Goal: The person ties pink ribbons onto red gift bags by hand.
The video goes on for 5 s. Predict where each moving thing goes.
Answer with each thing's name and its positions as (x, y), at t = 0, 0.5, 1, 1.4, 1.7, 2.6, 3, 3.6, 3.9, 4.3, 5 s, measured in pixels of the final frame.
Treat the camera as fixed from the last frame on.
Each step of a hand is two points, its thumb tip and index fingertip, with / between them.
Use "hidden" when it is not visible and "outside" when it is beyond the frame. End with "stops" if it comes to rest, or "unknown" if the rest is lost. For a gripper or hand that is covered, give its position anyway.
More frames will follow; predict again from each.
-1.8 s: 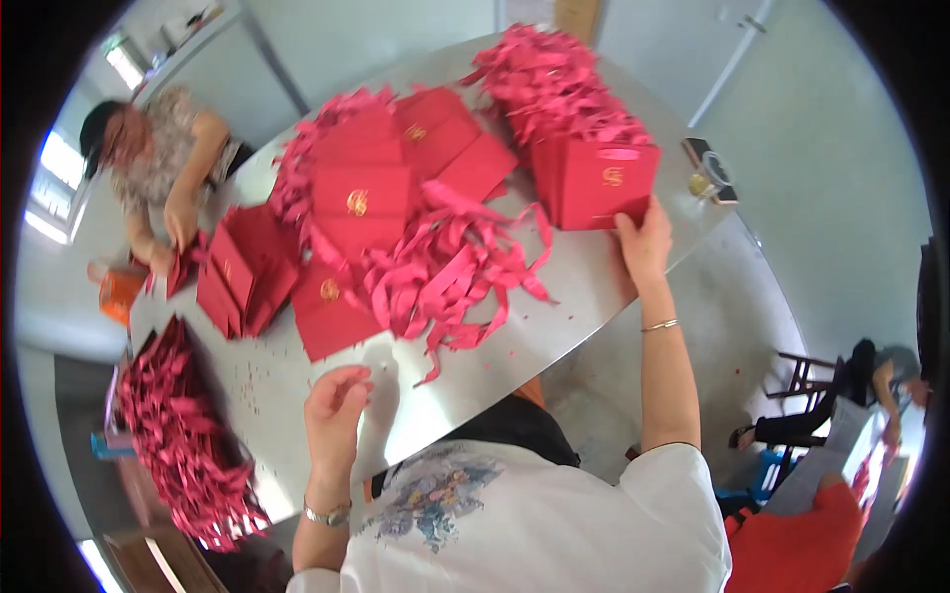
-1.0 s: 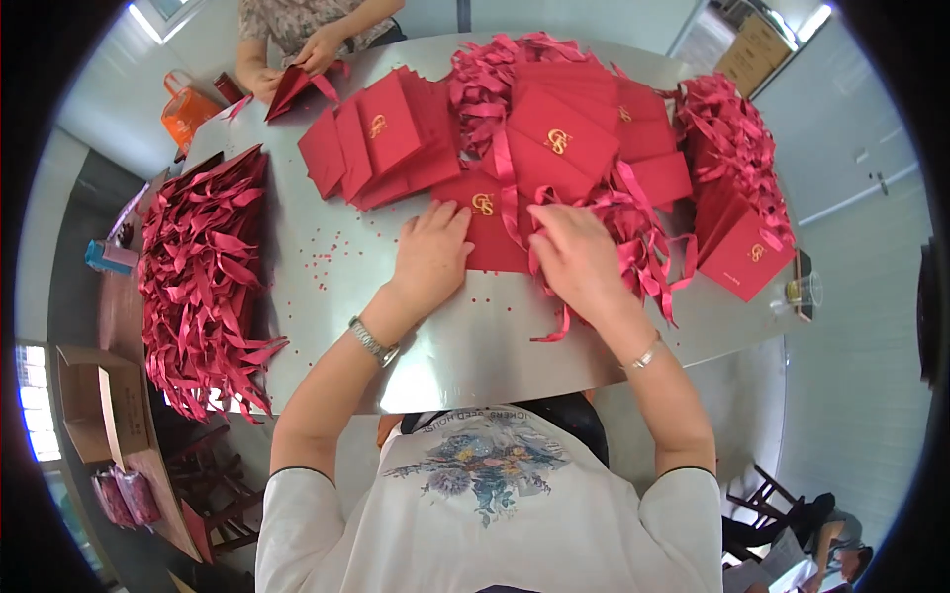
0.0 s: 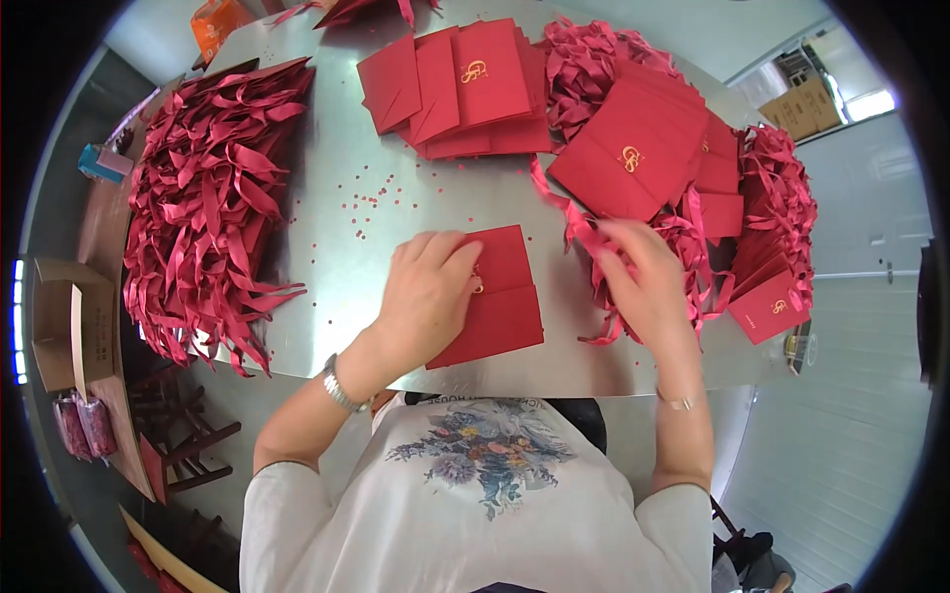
red gift bag with gold logo: (481, 296) (471, 313) (467, 318) (461, 337) (463, 346) (465, 357) (469, 355) (472, 357) (489, 361) (492, 353) (465, 326)
pink satin ribbon: (580, 227) (546, 231) (518, 234) (593, 317) (593, 329) (582, 323) (588, 323) (480, 286) (491, 294) (500, 284) (556, 307)
left hand: (468, 283)/(477, 247) (471, 285)/(469, 252) (466, 275)/(463, 248) (467, 293)/(468, 279) (465, 300)/(466, 286) (467, 291)/(473, 286) (469, 294)/(474, 288) (411, 254)/(413, 252) (431, 343)/(437, 318) (430, 315)/(434, 299) (408, 299)/(411, 292)
right hand: (609, 253)/(611, 228) (541, 237)/(551, 226) (515, 242)/(521, 236) (488, 289)/(494, 286) (486, 297)/(491, 295) (474, 305)/(487, 285) (475, 311)/(490, 291) (482, 306)/(495, 283) (495, 309)/(506, 288) (507, 304)/(518, 277) (635, 353)/(627, 328)

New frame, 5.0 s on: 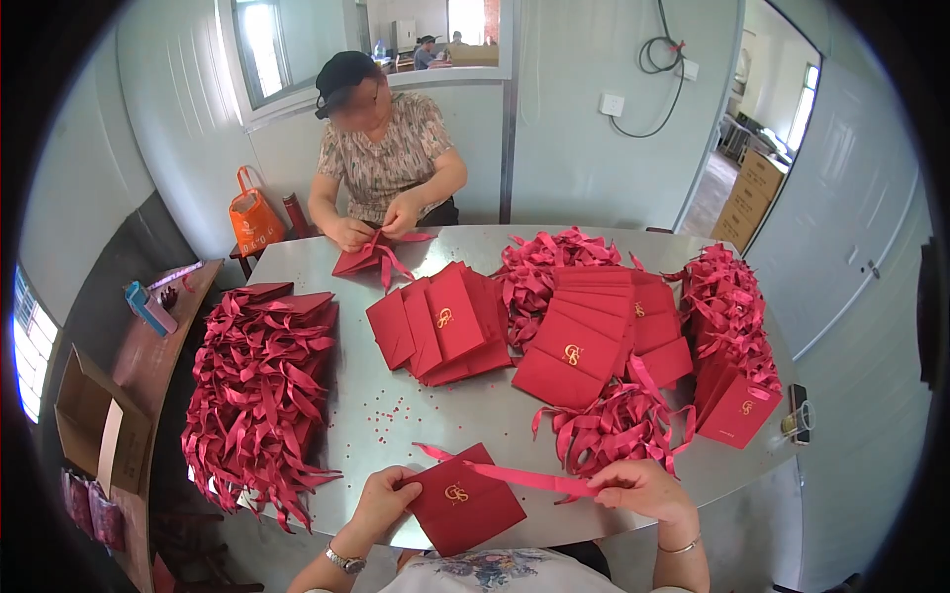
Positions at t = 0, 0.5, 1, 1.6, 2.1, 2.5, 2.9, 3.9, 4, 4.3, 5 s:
red gift bag with gold logo: (462, 501) (465, 508) (481, 505) (487, 502) (481, 509) (479, 510) (479, 511) (480, 509) (482, 509) (481, 517) (476, 515)
pink satin ribbon: (527, 479) (519, 478) (462, 477) (506, 467) (501, 473) (502, 474) (498, 473) (490, 472) stops
left hand: (420, 486)/(422, 481) (423, 493)/(425, 489) (435, 495)/(438, 489) (451, 500)/(456, 494) (452, 503)/(453, 496) (449, 507)/(453, 492) (450, 506)/(455, 491) (447, 504)/(453, 488) (446, 505)/(450, 490) (445, 509)/(448, 500) (446, 503)/(458, 498)
right hand: (598, 498)/(588, 482) (584, 467)/(582, 454) (457, 498)/(457, 492) (474, 503)/(479, 500) (465, 508)/(472, 507) (467, 509)/(473, 507) (465, 506)/(465, 501) (456, 496)/(467, 500) (457, 497)/(465, 498) (465, 507)/(470, 503) (462, 497)/(466, 498)

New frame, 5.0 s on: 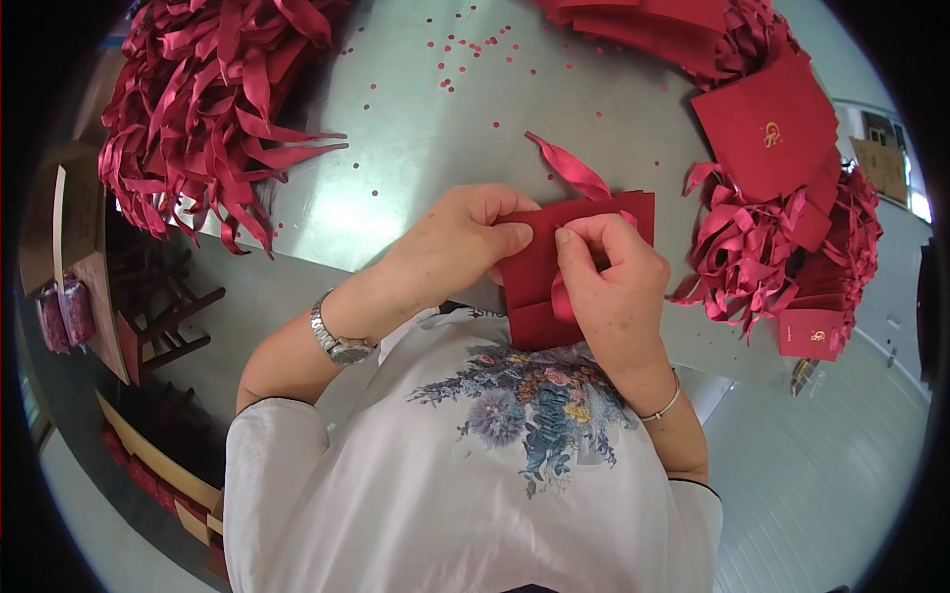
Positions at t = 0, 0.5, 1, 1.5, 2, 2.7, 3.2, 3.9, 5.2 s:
red gift bag with gold logo: (567, 271) (566, 267) (568, 269) (569, 268) (576, 273) (568, 271) (565, 284) (584, 286) (585, 243)
pink satin ribbon: (626, 219) (629, 218) (630, 222) (628, 220) (639, 224) (622, 219) (575, 166) (639, 244) (581, 196)
left hand: (527, 233)/(544, 227) (523, 232)/(541, 223) (520, 239)/(542, 230) (519, 240)/(534, 235) (521, 238)/(539, 231) (528, 231)/(545, 215) (528, 235)/(553, 214) (531, 245)/(540, 237) (501, 47)/(513, 35)
right hand: (563, 236)/(571, 240) (560, 242)/(571, 242) (550, 242)/(560, 243) (562, 250)/(569, 248) (568, 251)/(577, 250) (551, 234)/(563, 249) (554, 229)/(570, 199) (548, 253)/(578, 243) (596, 280)/(611, 269)

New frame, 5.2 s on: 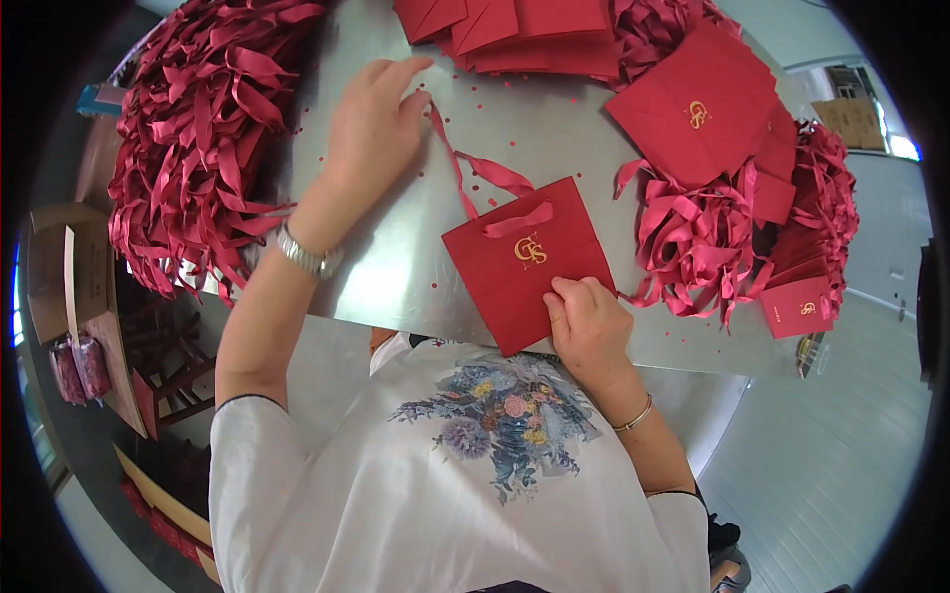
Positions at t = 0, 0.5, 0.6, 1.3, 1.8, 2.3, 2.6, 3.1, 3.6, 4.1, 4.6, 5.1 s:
red gift bag with gold logo: (530, 265) (528, 264) (529, 264) (510, 265) (600, 215) (540, 229) (529, 233) (525, 269) (527, 288) (524, 295) (516, 294) (513, 288)
pink satin ribbon: (517, 222) (511, 216) (513, 216) (467, 150) (509, 132) (556, 115) (548, 116) (551, 138) (547, 152) (541, 162) (541, 162) (529, 164)
pink satin ribbon: hidden hidden hidden (663, 212) (730, 242) (634, 243) (624, 246) (641, 233) (636, 228) (569, 242) (551, 239) (562, 241)
left hand: (421, 104)/(430, 91) (498, 123)/(500, 123) (502, 124)/(506, 120) (521, 212)/(543, 203) (506, 185)/(525, 168) (490, 210)/(495, 181) (514, 195)/(515, 163) (524, 221)/(538, 201) (529, 234)/(544, 219) (535, 235)/(543, 229) (448, 169)/(458, 175) (447, 281)/(443, 263)
right hand: (548, 298)/(558, 285) (546, 298)/(555, 284) (547, 299)/(557, 285) (601, 192)/(604, 194) (679, 155)/(675, 135) (555, 233)/(563, 217) (552, 238)/(555, 227) (562, 217)/(570, 224) (554, 241)/(570, 246) (565, 244)/(570, 227) (548, 264)/(557, 218) (576, 262)/(581, 198)

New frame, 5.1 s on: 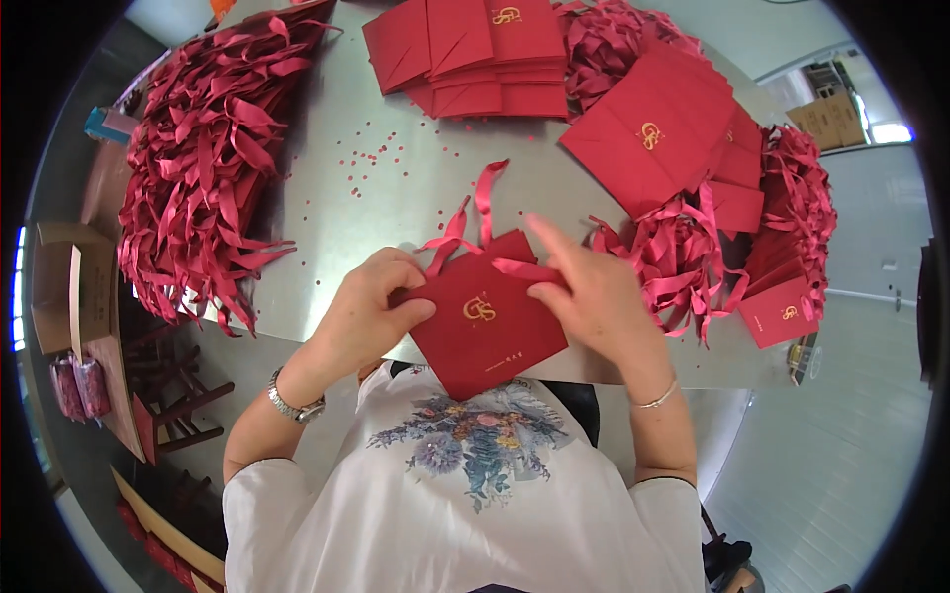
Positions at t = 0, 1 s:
red gift bag with gold logo: (482, 316) (417, 264)
pink satin ribbon: (484, 200) (379, 158)
pink satin ribbon: (524, 270) (498, 168)
left hand: (422, 311)/(417, 295) (358, 247)/(353, 246)
right hand: (539, 289)/(539, 229) (583, 186)/(584, 173)

